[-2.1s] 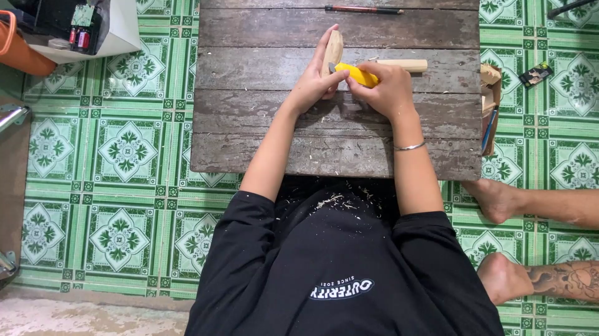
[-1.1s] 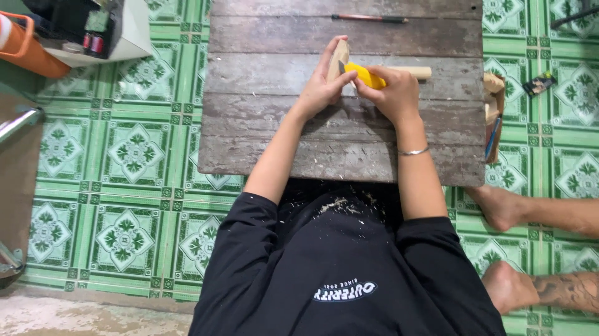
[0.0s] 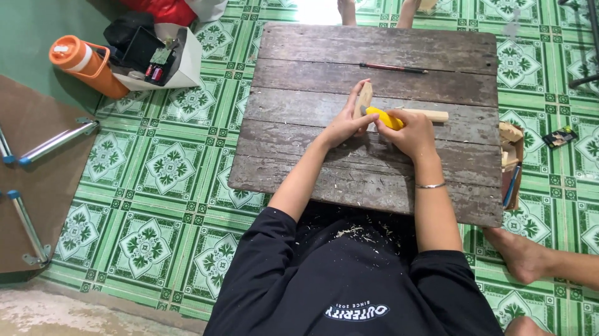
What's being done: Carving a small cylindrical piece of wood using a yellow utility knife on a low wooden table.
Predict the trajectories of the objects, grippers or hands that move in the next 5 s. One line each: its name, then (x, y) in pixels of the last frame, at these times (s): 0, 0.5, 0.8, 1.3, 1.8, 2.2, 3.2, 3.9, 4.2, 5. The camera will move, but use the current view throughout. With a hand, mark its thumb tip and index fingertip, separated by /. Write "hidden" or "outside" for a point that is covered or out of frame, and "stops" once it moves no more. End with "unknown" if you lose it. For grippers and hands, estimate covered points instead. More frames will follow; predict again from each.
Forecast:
yellow utility knife: (385, 119) (384, 120) (387, 115) (384, 114) (391, 109) (383, 116) (387, 117) (385, 114) (387, 105) (386, 105)
left hand: (378, 115)/(367, 75) (377, 116)/(366, 76) (377, 113)/(369, 79) (375, 109)/(368, 78) (360, 95)/(368, 79) (370, 115)/(368, 74) (374, 104)/(362, 66) (377, 105)/(363, 63) stops
right hand: (378, 123)/(386, 113) (378, 123)/(385, 114) (379, 119)/(388, 109) (375, 119)/(385, 110) (385, 111)/(390, 104) (378, 120)/(386, 110) (379, 122)/(384, 113) (377, 120)/(384, 110) (381, 109)/(387, 105) (383, 111)/(393, 105)

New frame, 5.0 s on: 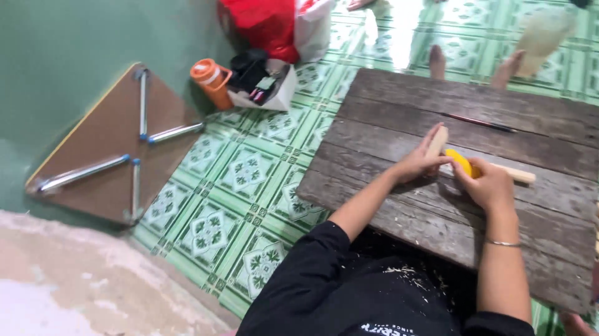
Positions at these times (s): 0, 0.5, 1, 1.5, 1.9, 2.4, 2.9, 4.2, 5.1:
left hand: (447, 163)/(441, 122) (448, 161)/(443, 120) (450, 158)/(442, 116) (449, 158)/(441, 114) (445, 148)/(440, 117) (445, 145)/(441, 118) (446, 143)/(442, 117) (447, 155)/(443, 113) (445, 152)/(439, 119)
right hand: (456, 167)/(467, 164) (455, 164)/(467, 162) (455, 160)/(463, 156) (455, 159)/(459, 157) (460, 156)/(456, 162) (460, 155)/(456, 164) (459, 156)/(458, 169) (448, 163)/(453, 163) (449, 160)/(457, 159)

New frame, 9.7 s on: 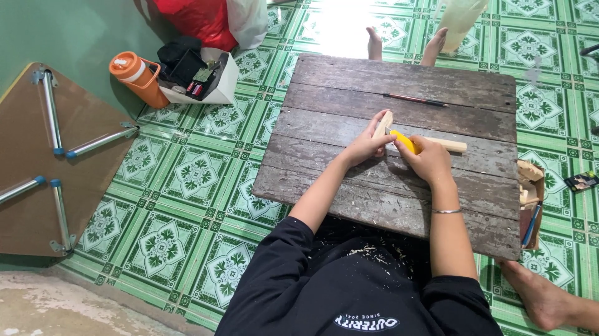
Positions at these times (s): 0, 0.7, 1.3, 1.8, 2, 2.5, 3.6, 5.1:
left hand: (396, 136)/(387, 108) (394, 136)/(386, 106) (397, 142)/(390, 104) (397, 143)/(389, 104) (395, 142)/(388, 106) (393, 138)/(384, 108) (391, 143)/(385, 117) (390, 148)/(387, 114)

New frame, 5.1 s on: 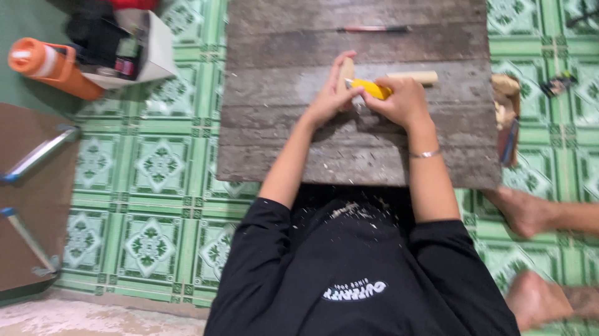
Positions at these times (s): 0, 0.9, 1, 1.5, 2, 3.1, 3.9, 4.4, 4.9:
left hand: (361, 94)/(351, 52) (360, 89)/(356, 49) (360, 88)/(356, 49) (360, 87)/(355, 49) (361, 82)/(351, 45) (360, 93)/(348, 56) (360, 84)/(345, 53) (360, 91)/(347, 52) (355, 86)/(347, 57)
right hand: (365, 95)/(376, 90) (367, 91)/(376, 84) (366, 90)/(375, 83) (366, 89)/(375, 82) (364, 85)/(372, 77) (363, 97)/(372, 89) (362, 93)/(370, 86) stops

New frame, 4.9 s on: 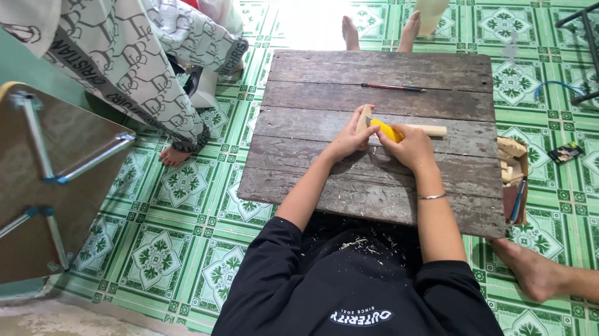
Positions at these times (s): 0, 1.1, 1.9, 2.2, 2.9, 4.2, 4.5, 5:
right hand: (380, 135)/(388, 130) (377, 138)/(384, 134) (377, 139)/(382, 139) stops

